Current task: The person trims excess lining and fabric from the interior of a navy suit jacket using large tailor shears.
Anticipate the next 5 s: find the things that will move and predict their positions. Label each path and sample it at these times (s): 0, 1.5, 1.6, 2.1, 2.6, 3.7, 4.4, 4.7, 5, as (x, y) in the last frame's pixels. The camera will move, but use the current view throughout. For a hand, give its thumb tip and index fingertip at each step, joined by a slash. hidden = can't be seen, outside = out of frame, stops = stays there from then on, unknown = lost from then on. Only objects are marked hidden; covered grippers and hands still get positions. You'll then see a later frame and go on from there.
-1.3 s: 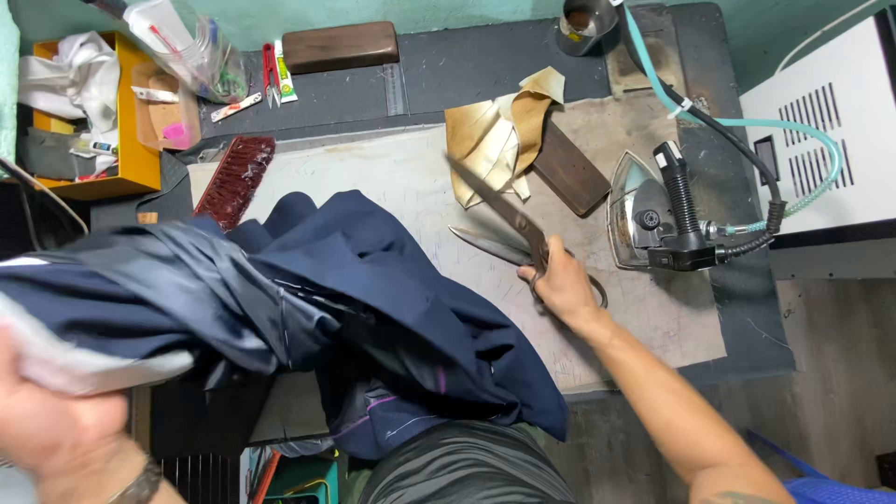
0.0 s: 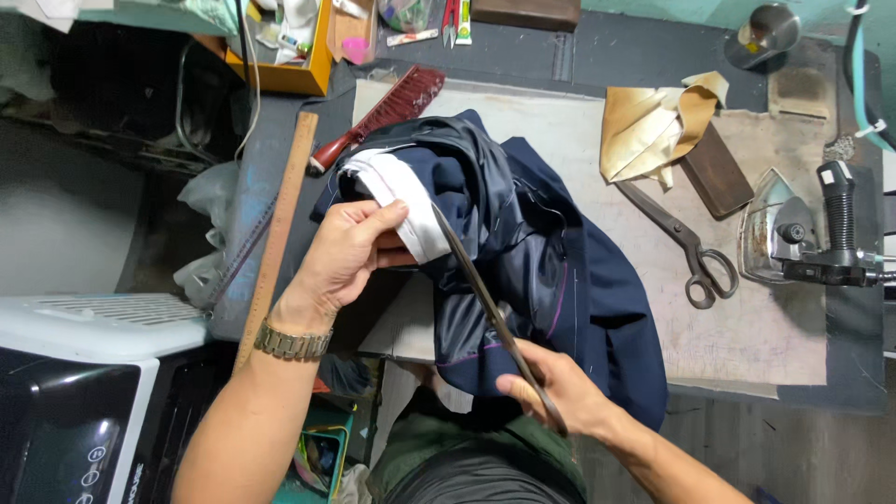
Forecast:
navy suit jacket: (497, 259) (495, 232) (495, 230) (494, 230) (499, 235) stops
large tailor shears: (504, 333) (483, 345) (483, 345) (486, 344) (488, 324) (488, 305) (489, 307) (487, 299) (483, 286)
left hand: (406, 206)/(413, 224) (435, 204)/(446, 219) (438, 207)/(447, 220) (437, 209)/(447, 223) (428, 206)/(428, 203) (442, 206)/(438, 215) (443, 210)/(438, 218) (434, 203)/(435, 211) (431, 181)/(430, 189)
right hand: (498, 382)/(506, 376) (482, 396)/(483, 384) (481, 393)/(482, 381) (485, 391)/(495, 388) (488, 366)/(495, 360) (494, 354)/(506, 354) (495, 355)/(502, 352) (493, 347)/(501, 348) (490, 330)/(498, 333)

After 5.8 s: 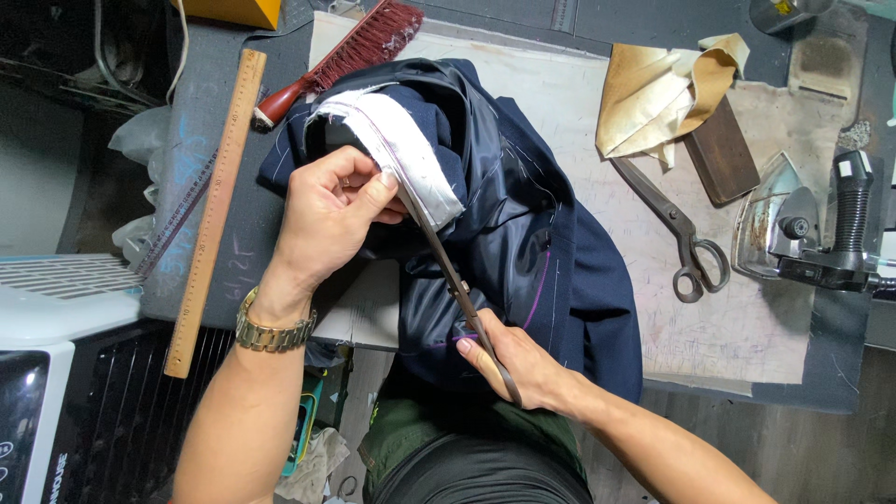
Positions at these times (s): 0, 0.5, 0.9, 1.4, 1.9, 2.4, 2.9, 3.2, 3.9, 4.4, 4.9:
large tailor shears: (459, 290) (490, 298) (498, 300) (481, 289) (467, 291) (461, 293) (456, 291) (455, 294) stops
left hand: (392, 175)/(392, 184) (412, 197)/(413, 203) (418, 193)/(417, 201) (403, 184)/(400, 193) (393, 172)/(394, 185) (389, 178)/(385, 192) (370, 155)/(379, 177) (369, 163)/(378, 176) (373, 163)/(362, 193) (379, 185)/(374, 196) (379, 188)/(374, 196)
right hand: (464, 342)/(470, 338) (505, 347)/(509, 345) (512, 347)/(519, 348) (493, 337)/(502, 338) (473, 343)/(480, 339) (470, 342)/(472, 335) (461, 343)/(476, 341) (459, 347)/(474, 343) (458, 350)/(475, 348) (459, 352)/(473, 348) (453, 348)/(472, 347)

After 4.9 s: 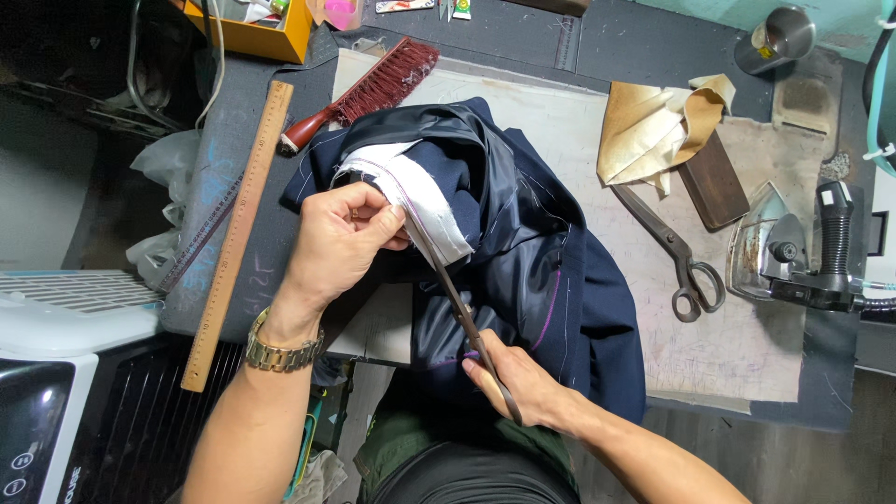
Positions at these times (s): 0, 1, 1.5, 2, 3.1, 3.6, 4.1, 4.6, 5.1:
navy suit jacket: (489, 252) (489, 250) (488, 250) (488, 250) (501, 250) (508, 265) (497, 268) stops
large tailor shears: (466, 316) (466, 312) (468, 312) (468, 314) (475, 321) (531, 342) (524, 358) (506, 351) (497, 356)
left hand: (406, 212)/(401, 220) (398, 190)/(400, 202) (399, 183)/(401, 196) (398, 190)/(401, 202) (385, 161)/(386, 171) (449, 269)/(452, 273) (430, 276)/(429, 280) (434, 277)/(434, 281) (426, 277)/(420, 289)
right hand: (466, 365)/(484, 364) (468, 365)/(484, 362) (473, 362)/(486, 361) (469, 363)/(485, 366) (486, 371)/(495, 369) (551, 392)/(567, 391) (547, 404)/(563, 405) (524, 400)/(524, 397) (512, 406)/(525, 404)

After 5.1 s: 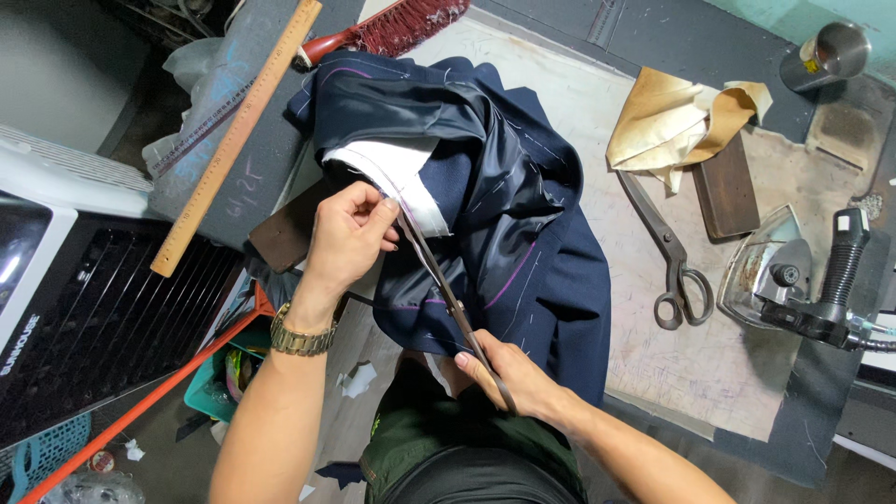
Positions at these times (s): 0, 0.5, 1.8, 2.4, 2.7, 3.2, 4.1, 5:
navy suit jacket: (472, 213) (471, 209) (461, 208) stops
large tailor shears: (456, 308) (447, 307) (435, 301) (437, 303) (435, 306) (433, 301) (418, 297) (424, 298)
left hand: (397, 203)/(389, 214) (391, 204)/(384, 213) (377, 198)/(373, 212) (376, 202)/(370, 217) (371, 198)/(360, 214) (367, 199)/(358, 212) (356, 196)/(347, 208) (374, 203)/(366, 220)
right hand: (459, 359)/(474, 363) (448, 355)/(458, 359) (435, 350)/(443, 350) (439, 351)/(455, 354) (436, 353)/(454, 356) (436, 347)/(449, 349) (418, 343)/(430, 349) (427, 341)/(441, 343)

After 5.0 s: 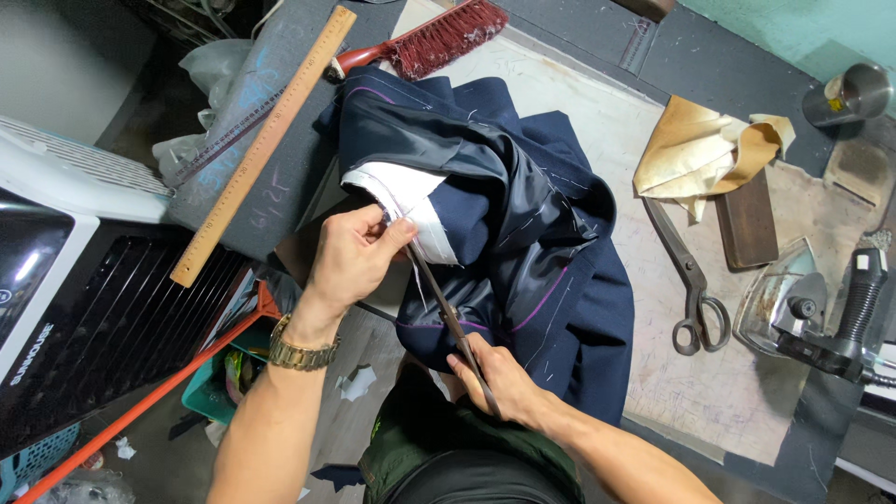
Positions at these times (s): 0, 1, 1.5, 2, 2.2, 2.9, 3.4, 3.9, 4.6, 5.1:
large tailor shears: (449, 316) (468, 344) (462, 347) (464, 349) (468, 352) (461, 336) (461, 333) (473, 344) (459, 341) (444, 333)
left hand: (415, 226)/(406, 242) (385, 246)/(385, 265) (373, 242)/(375, 260) (391, 247)/(389, 262) (388, 246)/(374, 271) (388, 239)/(371, 264) (385, 239)/(376, 265) (386, 243)/(390, 253) (378, 243)/(369, 257) (365, 232)/(372, 233)
right hand: (452, 361)/(465, 362) (478, 397)/(489, 396) (472, 397)/(479, 394) (470, 398)/(482, 399) (474, 402)/(487, 402) (468, 386)/(478, 387) (467, 382)/(483, 386) (480, 396)/(498, 399) (468, 392)/(479, 392) (449, 381)/(465, 387)

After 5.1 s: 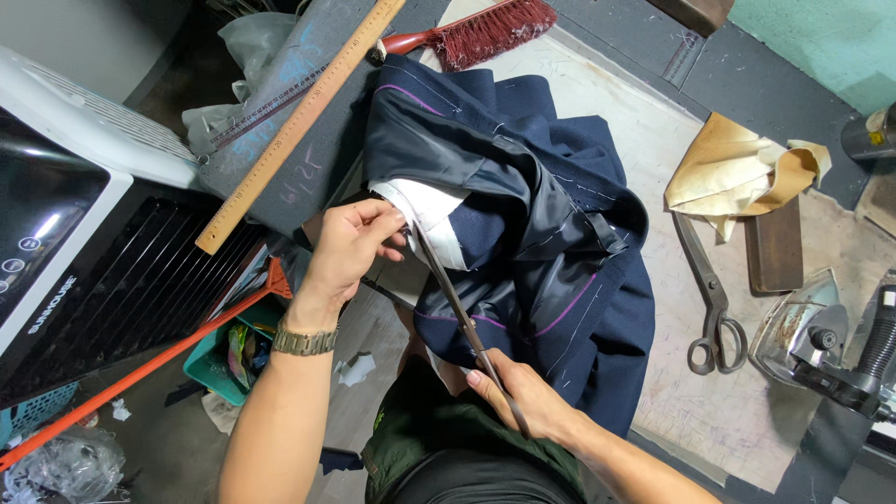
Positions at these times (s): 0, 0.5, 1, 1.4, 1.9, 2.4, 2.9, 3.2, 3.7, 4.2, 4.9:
navy suit jacket: (517, 231) (516, 231) (516, 227) (512, 225) (510, 226) (510, 227) (509, 231) (516, 233) (513, 239) (512, 246) (505, 246)
large tailor shears: (468, 326) (466, 325) (461, 318) (457, 316) (457, 311) (459, 311) (461, 305) (472, 316) (500, 360) (490, 348) (488, 355)
left hand: (402, 217)/(408, 219) (408, 222)/(405, 231) (402, 221)/(399, 230) (396, 222)/(392, 229) (387, 195)/(390, 216) (416, 227)/(394, 252) (412, 227)/(384, 255) (408, 208)/(388, 242) (408, 225)/(389, 245) (408, 258)/(412, 268) (404, 255)/(403, 246)
right hand: (469, 375)/(483, 383) (467, 374)/(482, 381) (462, 364)/(475, 365) (457, 360)/(472, 363) (458, 356)/(475, 360) (461, 352)/(477, 356) (467, 350)/(480, 350) (478, 361)/(492, 364) (514, 413)/(536, 414) (511, 403)/(521, 398) (508, 408)/(508, 401)

